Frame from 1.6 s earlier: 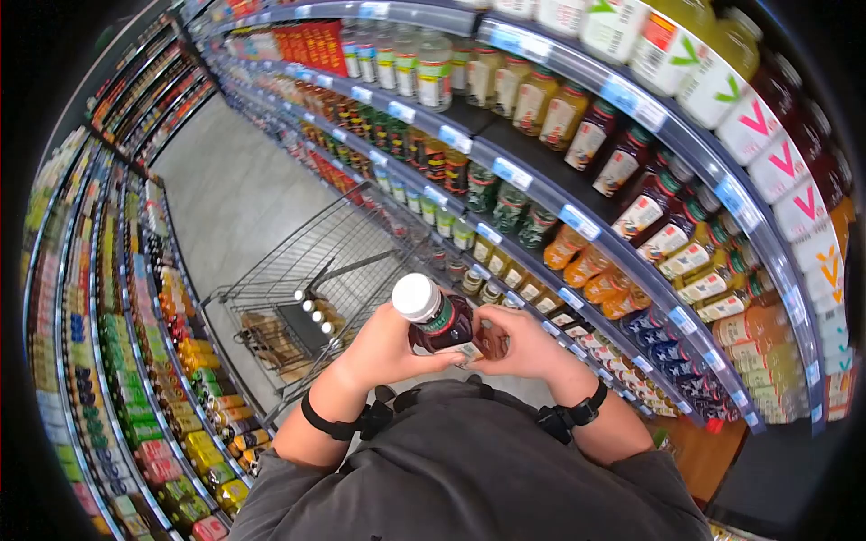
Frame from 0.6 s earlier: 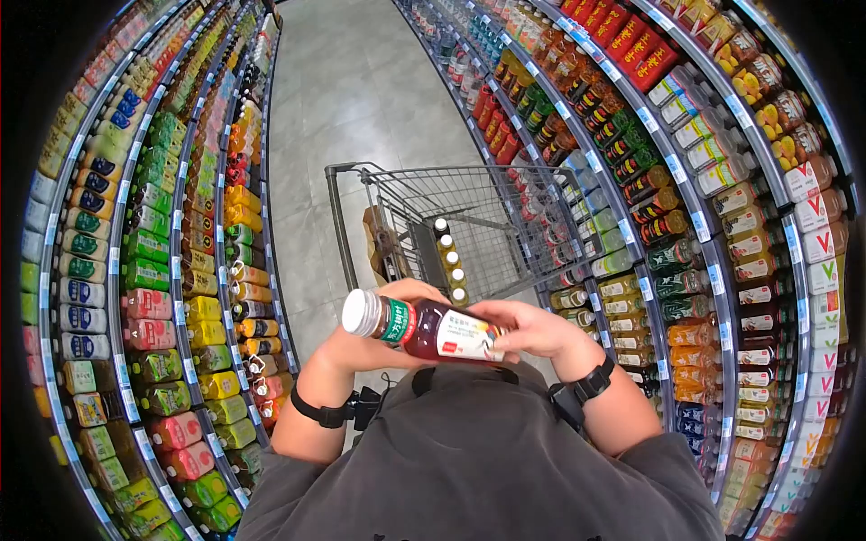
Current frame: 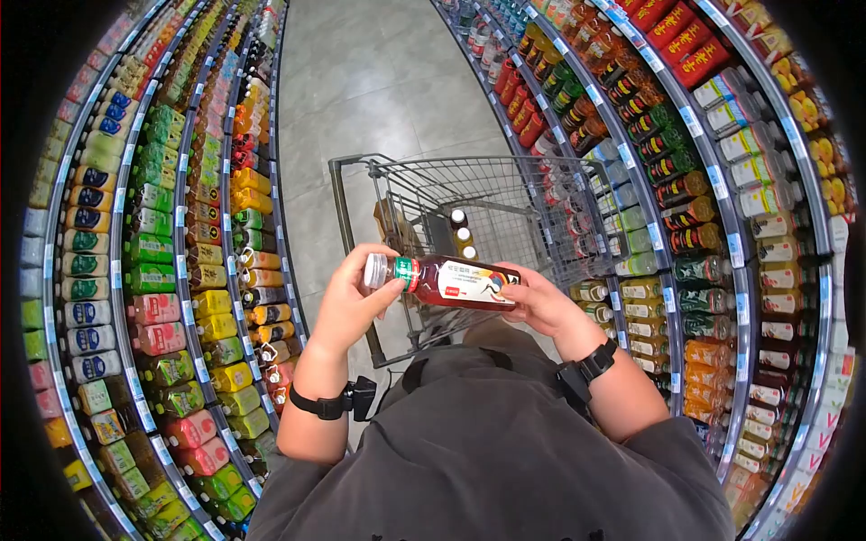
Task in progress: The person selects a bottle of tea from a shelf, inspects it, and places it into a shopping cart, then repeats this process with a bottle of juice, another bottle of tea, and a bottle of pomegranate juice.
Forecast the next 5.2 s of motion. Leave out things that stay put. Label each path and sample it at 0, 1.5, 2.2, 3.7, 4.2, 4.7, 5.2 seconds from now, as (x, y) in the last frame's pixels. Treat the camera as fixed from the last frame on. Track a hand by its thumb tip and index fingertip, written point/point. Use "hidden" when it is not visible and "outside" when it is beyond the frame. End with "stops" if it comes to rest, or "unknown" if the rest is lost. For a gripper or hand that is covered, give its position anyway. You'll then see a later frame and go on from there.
dark red tea bottle with white cap: (447, 281) (449, 194) (458, 194) (452, 200) stops
left hand: (402, 282)/(395, 256) (452, 195)/(439, 193) (459, 194)/(444, 192) (389, 244)/(390, 239) (569, 292)/(567, 283) (668, 382)/(666, 375) (707, 407)/(706, 399)
right hand: (502, 287)/(482, 272) (456, 210)/(454, 205) (486, 222)/(480, 216) (593, 347)/(586, 337) (645, 425)/(640, 414) (663, 488)/(666, 478) (693, 480)/(697, 470)

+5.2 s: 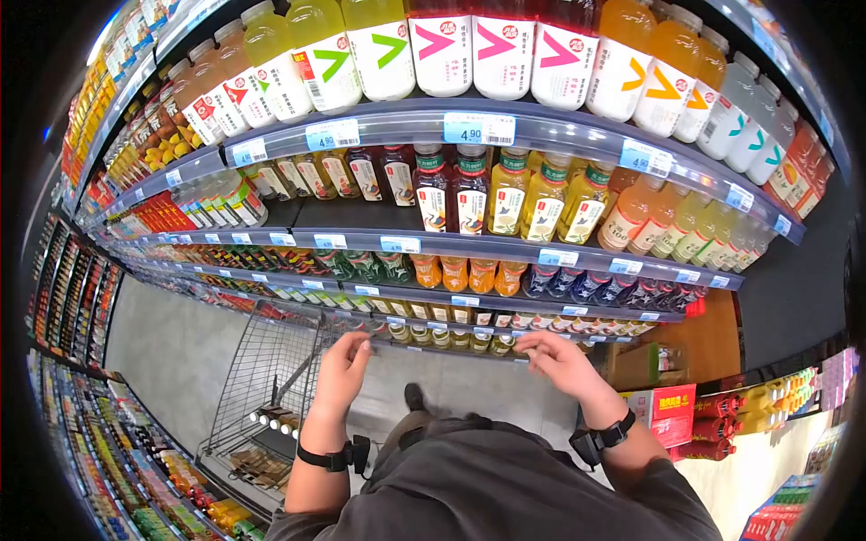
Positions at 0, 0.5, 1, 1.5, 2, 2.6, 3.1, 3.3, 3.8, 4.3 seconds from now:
dark red tea bottle with white cap: (432, 193) (432, 193) (433, 198) (424, 197) (421, 299) (417, 401) (301, 449) (266, 471) (243, 500) (237, 483)
left hand: (367, 346)/(368, 339) (385, 233)/(384, 215) (422, 184)/(419, 176) (427, 209)/(424, 176) (426, 309)/(412, 270) (406, 399)/(392, 366) (297, 469)/(271, 433) (258, 486)/(238, 458) (219, 509)/(212, 492) (209, 486)/(206, 481)
right hand: (530, 355)/(520, 342) (465, 256)/(456, 209) (444, 214)/(451, 164) (450, 243)/(442, 187) (443, 330)/(434, 275) (454, 439)/(449, 412) (336, 484)/(335, 462) (295, 500)/(292, 484) (263, 514)/(257, 503) (244, 483)/(245, 476)

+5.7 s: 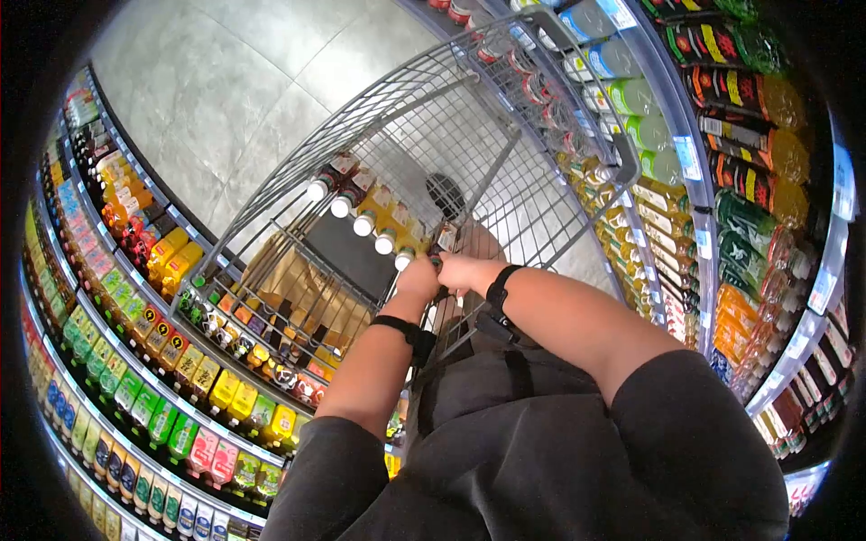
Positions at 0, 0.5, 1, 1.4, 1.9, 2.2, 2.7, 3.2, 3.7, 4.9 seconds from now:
left hand: (441, 270)/(424, 262) (432, 271)/(423, 266) (356, 364)/(351, 346) (319, 461)/(311, 448) (370, 470)/(365, 457) (421, 478)/(423, 468) (605, 465)/(616, 453) (670, 444)/(678, 435) (686, 461)/(691, 450) (780, 421)/(787, 410)
right hand: (441, 279)/(443, 264) (445, 263)/(448, 238) (495, 247)/(490, 222) (525, 360)/(516, 335) (581, 423)/(580, 405) (602, 434)/(602, 419) (639, 445)/(642, 435) (659, 440)/(663, 432) (685, 447)/(689, 439) (761, 464)/(786, 449)

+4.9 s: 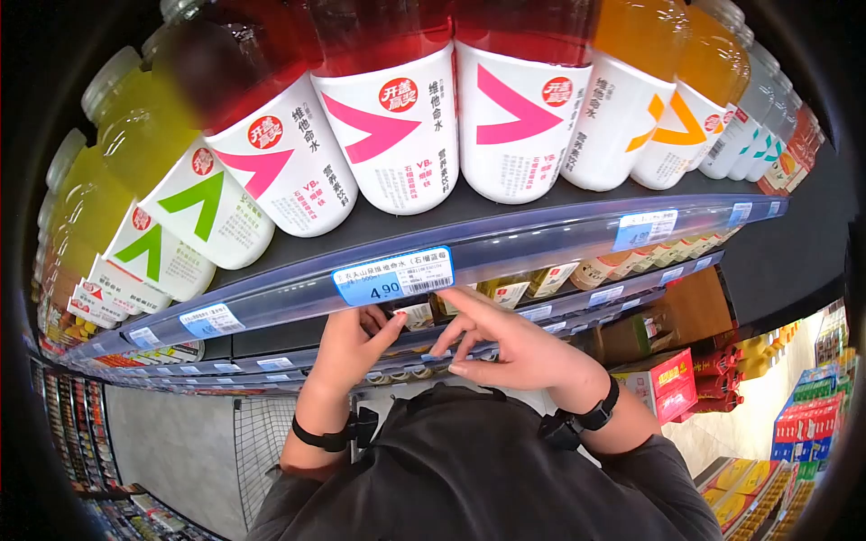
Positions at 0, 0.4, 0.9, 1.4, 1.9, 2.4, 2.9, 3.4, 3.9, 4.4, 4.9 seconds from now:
dark red tea bottle with white cap: (414, 314) (407, 313) (413, 357) (521, 458) (551, 493) outside outside outside outside (288, 522) (289, 501)
left hand: (402, 320)/(386, 308) (413, 326)/(392, 303) (426, 358)/(413, 315) (528, 464)/(520, 430) (561, 514)/(552, 483) outside outside outside outside (284, 525)/(282, 526) (285, 501)/(286, 503)
right hand: (456, 370)/(434, 285) (459, 371)/(432, 291) (483, 415)/(445, 358) (551, 468)/(542, 422) (560, 512)/(552, 478) outside/(459, 538) outside outside outside (293, 517)/(301, 511) (301, 503)/(306, 498)

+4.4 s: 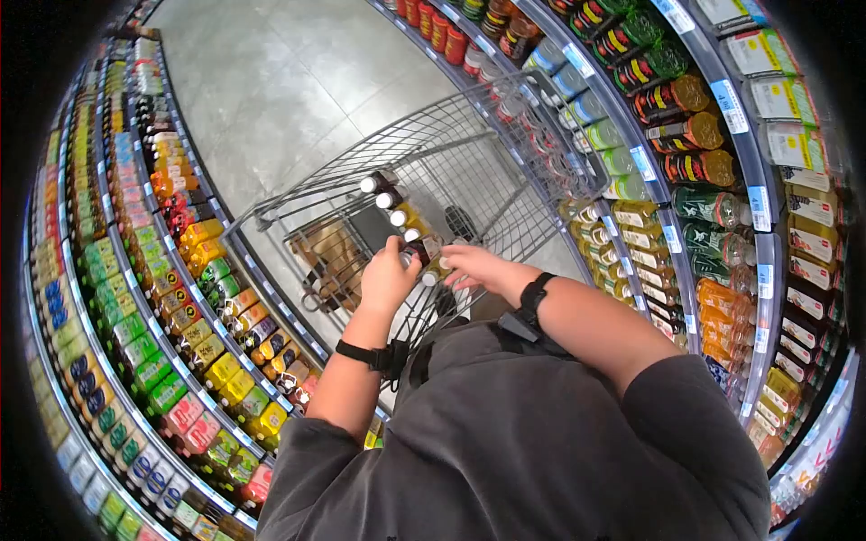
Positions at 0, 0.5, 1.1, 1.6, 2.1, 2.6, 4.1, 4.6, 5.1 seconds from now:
dark red tea bottle with white cap: (419, 253) (433, 225) (447, 236) stops
left hand: (417, 257)/(402, 248) (441, 222)/(426, 218) (445, 243)/(435, 237) (428, 245)/(421, 232) (342, 311)/(338, 293) (354, 362)/(353, 345) (641, 431)/(650, 417) (666, 444)/(674, 433) (737, 426)/(745, 420)
right hand: (445, 260)/(440, 251) (448, 240)/(441, 231) (447, 246)/(442, 237) (483, 237)/(477, 226) (513, 246)/(502, 234) (573, 364)/(565, 350) (627, 478)/(630, 469) (645, 480)/(648, 472) (702, 465)/(708, 455)

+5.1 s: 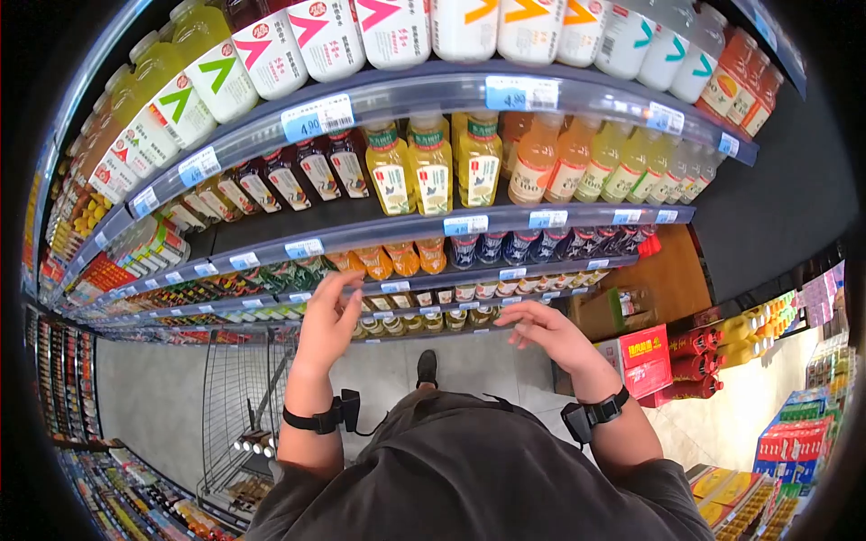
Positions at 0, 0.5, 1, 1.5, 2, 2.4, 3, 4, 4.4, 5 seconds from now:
yellow tea bottle with white cap: (390, 174) (390, 174) (392, 185) (379, 197) (430, 306) (439, 406) (364, 492) outside outside (221, 470)
left hand: (361, 297)/(363, 277) (365, 169)/(357, 157) (379, 176)/(378, 160) (391, 219)/(380, 174) (456, 316)/(430, 282) (450, 400)/(417, 388) (325, 473)/(306, 465) outside outside (205, 486)/(210, 485)
right hand: (518, 328)/(504, 313) (426, 233)/(413, 165) (400, 206)/(403, 141) (420, 236)/(397, 180) (448, 346)/(427, 298) (471, 433)/(441, 398) (398, 508)/(376, 483) outside outside/(256, 536) (214, 445)/(222, 452)

